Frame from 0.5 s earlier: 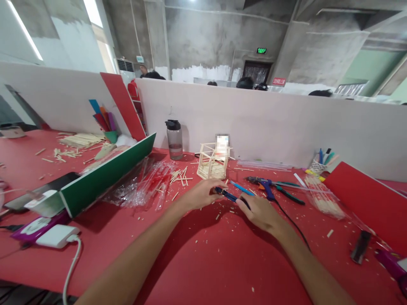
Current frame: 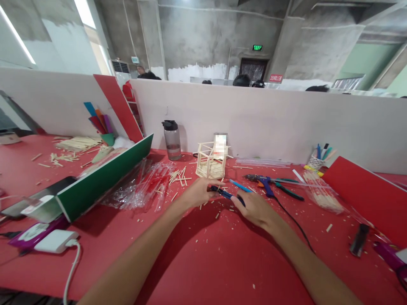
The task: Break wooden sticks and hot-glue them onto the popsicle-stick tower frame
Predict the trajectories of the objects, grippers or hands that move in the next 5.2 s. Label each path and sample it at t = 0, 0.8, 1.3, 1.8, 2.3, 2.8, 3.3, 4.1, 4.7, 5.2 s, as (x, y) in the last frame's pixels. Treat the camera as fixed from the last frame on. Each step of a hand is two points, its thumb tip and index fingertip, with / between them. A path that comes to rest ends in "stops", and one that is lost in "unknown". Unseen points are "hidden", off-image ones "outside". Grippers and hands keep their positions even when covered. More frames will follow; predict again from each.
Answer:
blue-handled cutting pliers: (227, 196) (238, 192) (250, 209) (258, 213) stops
left hand: (220, 196)/(228, 187) (213, 191)/(219, 185) (208, 200)/(219, 204) (208, 203)/(215, 206) (212, 201)/(216, 200) (224, 193)/(221, 190) (228, 191)/(229, 191) (225, 193)/(224, 180) (227, 192)/(224, 181) (226, 194)/(226, 183)
right hand: (232, 197)/(237, 204) (241, 194)/(247, 198) (243, 209)/(252, 199) (223, 199)/(218, 195) (222, 199)/(221, 200) (224, 193)/(226, 192) (227, 191)/(229, 187) (228, 191)/(231, 187) stops

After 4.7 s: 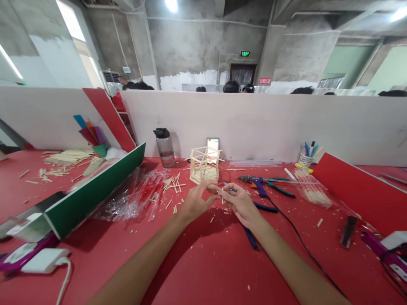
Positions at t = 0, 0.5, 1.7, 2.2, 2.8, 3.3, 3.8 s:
left hand: (219, 196)/(217, 185) (219, 197)/(218, 187) (218, 193)/(216, 189) (222, 191)/(219, 189) (221, 192)/(224, 191) (220, 189)/(220, 190) (224, 192)/(223, 195)

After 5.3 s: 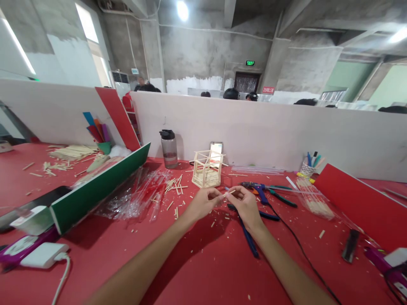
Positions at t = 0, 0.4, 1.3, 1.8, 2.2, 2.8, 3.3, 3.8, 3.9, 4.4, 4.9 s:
blue-handled cutting pliers: (249, 221) (249, 221) (245, 216) (236, 207) (233, 208) (231, 207) (225, 204) (221, 202) (221, 203) (223, 199) (231, 193)
short wooden stick: (228, 194) (228, 194) (209, 185) (212, 187) (219, 186) (218, 187) (214, 184) (211, 184) (211, 184) (211, 185) hidden
left hand: (228, 196)/(223, 202) (226, 197)/(222, 203) (211, 189)/(210, 193) (215, 187)/(213, 191) (214, 191)/(214, 195) (213, 192)/(213, 196) (210, 190)/(211, 194) (209, 189)/(210, 192) (209, 189)/(211, 192) (208, 188)/(208, 192) (205, 212)/(205, 214)
right hand: (226, 193)/(229, 193) (225, 195)/(228, 194) (237, 223)/(250, 208) (233, 203)/(230, 204) (229, 202)/(229, 211) (228, 202)/(230, 213) (227, 198)/(228, 213) (226, 200)/(226, 213) (226, 200)/(225, 213) (228, 198)/(227, 209) (235, 194)/(235, 205)

